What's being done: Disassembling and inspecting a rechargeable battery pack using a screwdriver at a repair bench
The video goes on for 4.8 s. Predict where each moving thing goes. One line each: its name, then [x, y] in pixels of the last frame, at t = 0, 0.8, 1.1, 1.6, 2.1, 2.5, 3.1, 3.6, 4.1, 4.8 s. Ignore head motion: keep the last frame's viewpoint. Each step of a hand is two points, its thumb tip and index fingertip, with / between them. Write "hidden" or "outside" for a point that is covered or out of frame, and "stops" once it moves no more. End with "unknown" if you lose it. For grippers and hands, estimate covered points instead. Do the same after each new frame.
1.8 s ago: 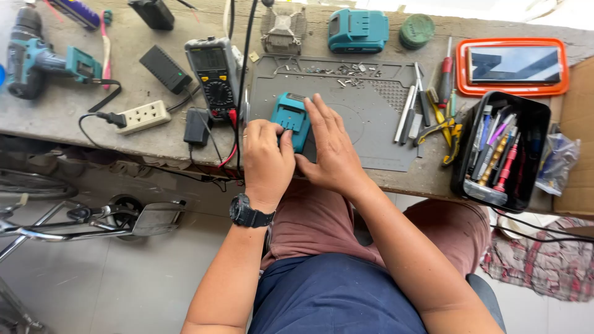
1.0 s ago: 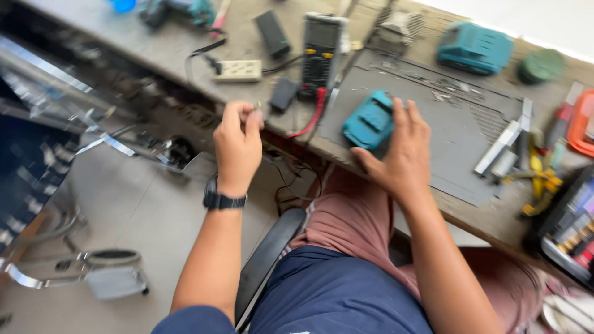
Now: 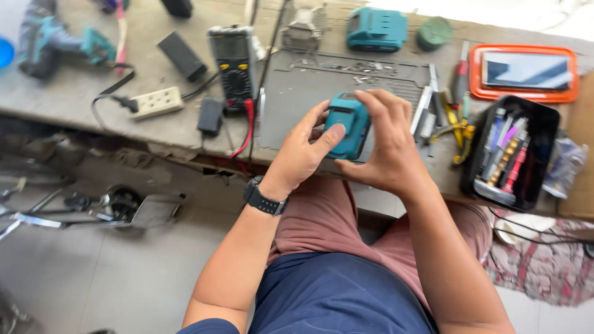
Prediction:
teal and black battery pack: [347, 126] [330, 118] [332, 118] [331, 118] [334, 127] [332, 128] [322, 134] [319, 126] [323, 124] [322, 121]
black-handled screwdriver: [425, 121] [425, 121] [425, 121] [435, 90] [423, 97] [373, 124] [355, 138] [363, 140] stops
left hand: [340, 129]/[329, 101] [310, 99]/[343, 101] [316, 100]/[347, 100] [315, 101]/[344, 100] [317, 112]/[345, 100] [316, 108]/[336, 90] [307, 113]/[327, 98] [323, 118]/[330, 95] [335, 122]/[338, 99] [335, 118]/[339, 97]
right hand: [335, 165]/[358, 91] [368, 143]/[365, 132] [487, 96]/[485, 86] [416, 120]/[422, 112] [417, 111]/[432, 105] [374, 130]/[359, 115] [355, 140]/[346, 129] [360, 147]/[353, 127] [375, 151]/[351, 129] [366, 142]/[355, 127]

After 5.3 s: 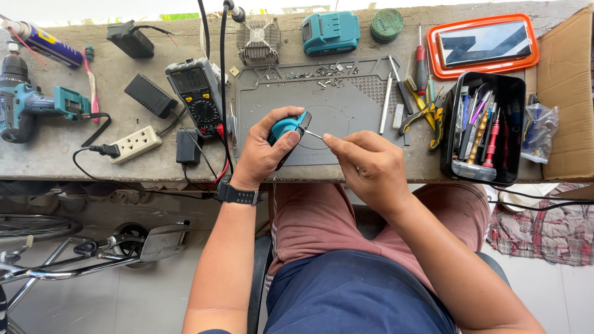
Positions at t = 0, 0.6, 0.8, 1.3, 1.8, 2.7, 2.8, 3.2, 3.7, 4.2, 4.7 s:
teal and black battery pack: [289, 135] [290, 134] [290, 133] [293, 132] [293, 132] [295, 130] [295, 129] [296, 130] [297, 131] [305, 127] [284, 126]
black-handled screwdriver: [332, 143] [335, 142] [337, 141] [339, 138] [340, 134] [344, 135] [343, 135] [342, 137] [343, 136] [344, 129] hidden
left hand: [300, 133]/[300, 111] [300, 131]/[301, 110] [301, 130]/[302, 109] [306, 126]/[305, 106] [307, 125]/[304, 105] [310, 124]/[307, 104] [310, 125]/[307, 105] [313, 126]/[308, 105] [314, 127]/[309, 106] [324, 123]/[316, 101] [284, 107]/[288, 94]
right hand: [338, 144]/[324, 140] [339, 142]/[328, 137] [346, 139]/[327, 132] [340, 137]/[333, 137] [338, 130]/[334, 132] [338, 128]/[334, 128] [339, 128]/[335, 128] [336, 132]/[331, 131] [335, 131]/[339, 133] [331, 119]/[328, 121] [359, 100]/[347, 101]

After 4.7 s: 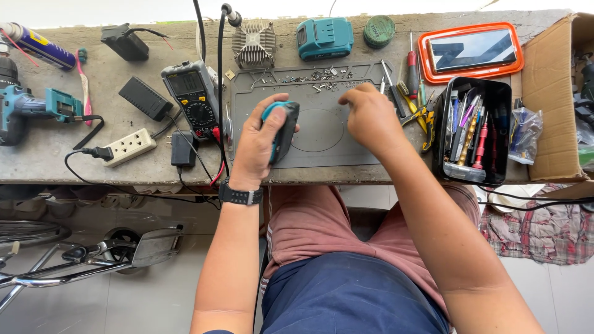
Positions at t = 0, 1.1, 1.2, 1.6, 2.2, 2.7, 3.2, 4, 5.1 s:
teal and black battery pack: [281, 129] [275, 145] [275, 145] [277, 150] [279, 152] [283, 149] [284, 148] [288, 146] [290, 141]
black-handled screwdriver: hidden [321, 131] [320, 130] [322, 136] [327, 143] [329, 139] [332, 136] [337, 133] [328, 122]
left hand: [282, 110]/[285, 97] [252, 118]/[277, 111] [253, 118]/[277, 111] [262, 132]/[283, 121] [277, 128]/[293, 123] [280, 125]/[295, 120] [283, 123]/[297, 118] [294, 119]/[303, 113] [290, 108]/[299, 108]
right hand: [354, 104]/[342, 105] [325, 133]/[313, 124] [325, 133]/[313, 124] [332, 139]/[315, 131] [336, 149]/[313, 131] [337, 143]/[315, 133] [342, 139]/[325, 130] [331, 131]/[333, 133] [321, 119]/[321, 116]

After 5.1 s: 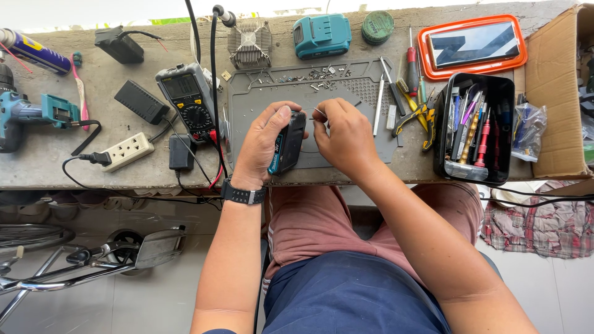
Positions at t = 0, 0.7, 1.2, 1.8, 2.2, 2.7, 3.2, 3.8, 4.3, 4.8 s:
teal and black battery pack: [288, 142] [271, 128] [268, 120] [273, 122] [281, 124] stops
black-handled screwdriver: [327, 122] [356, 104] [310, 160] [309, 167] [310, 171] [309, 171] [312, 172] [311, 169] [312, 170] [314, 166]
left hand: [287, 109]/[297, 109] [248, 106]/[271, 91] [242, 103]/[278, 96] [261, 107]/[284, 103] [282, 116]/[285, 89] [291, 115]/[289, 90] [294, 111]/[291, 89] stops
right hand: [320, 119]/[319, 116] [351, 114]/[343, 99] [311, 161]/[302, 157] [314, 166]/[302, 164] [311, 168]/[298, 179] [308, 175]/[297, 167] [315, 166]/[304, 178] [310, 170]/[303, 171] [301, 172]/[300, 162] [318, 167]/[305, 164]

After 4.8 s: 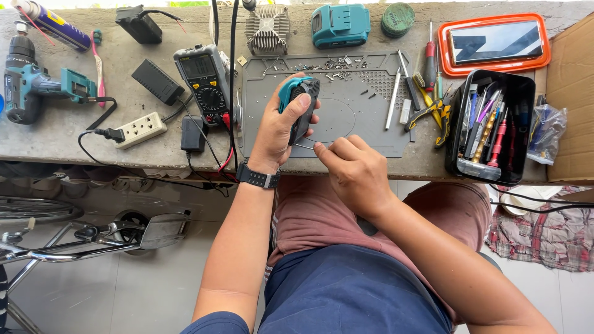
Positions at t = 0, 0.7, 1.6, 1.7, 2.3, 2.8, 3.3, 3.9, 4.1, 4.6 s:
teal and black battery pack: [299, 108] [296, 103] [305, 94] [305, 92] [309, 93] [311, 94] [308, 93] stops
black-handled screwdriver: [326, 154] [326, 147] [336, 136] [335, 138] [342, 140] [343, 138] [342, 136] [343, 137] [341, 133] [344, 132]
left hand: [307, 94]/[303, 76] [308, 86]/[299, 72] [321, 76]/[307, 63] [321, 80]/[311, 61] [315, 77]/[314, 67] [317, 79]/[315, 66] [318, 78]/[315, 68] [317, 77]/[312, 67] stops
right hand: [330, 155]/[317, 152] [321, 148]/[317, 136] [329, 136]/[329, 134] [335, 137]/[334, 143] [347, 143]/[337, 140] [347, 141]/[339, 136] [349, 135]/[338, 137] [331, 145]/[337, 119] [340, 131]/[335, 131] [344, 130]/[336, 128]

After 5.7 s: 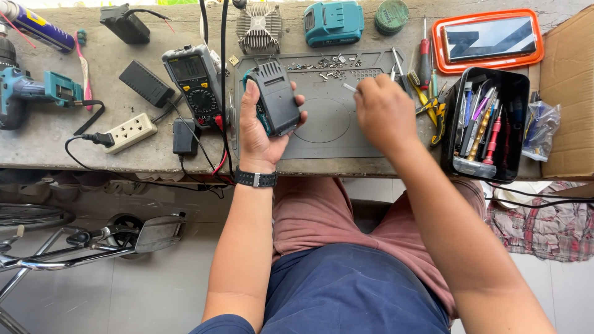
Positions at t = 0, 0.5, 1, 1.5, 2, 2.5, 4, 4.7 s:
teal and black battery pack: [274, 98] [277, 103] [289, 106] [306, 110] [322, 105] [364, 102] [432, 84] [404, 90]
black-handled screwdriver: [366, 96] [337, 143] [338, 146] [338, 153] [344, 151] [376, 153] [411, 139] [400, 137]
left hand: [251, 83]/[277, 76] [243, 83]/[288, 81] [263, 82]/[301, 81] [298, 93]/[313, 74] [322, 90]/[330, 68] [368, 87]/[375, 63] [436, 84]/[444, 36] [404, 91]/[415, 47]
right hand: [359, 95]/[362, 92] [340, 148]/[328, 135] [342, 147]/[331, 144] [336, 152]/[319, 154] [346, 149]/[329, 147] [381, 154]/[364, 136] [414, 149]/[401, 130] [400, 147]/[384, 124]

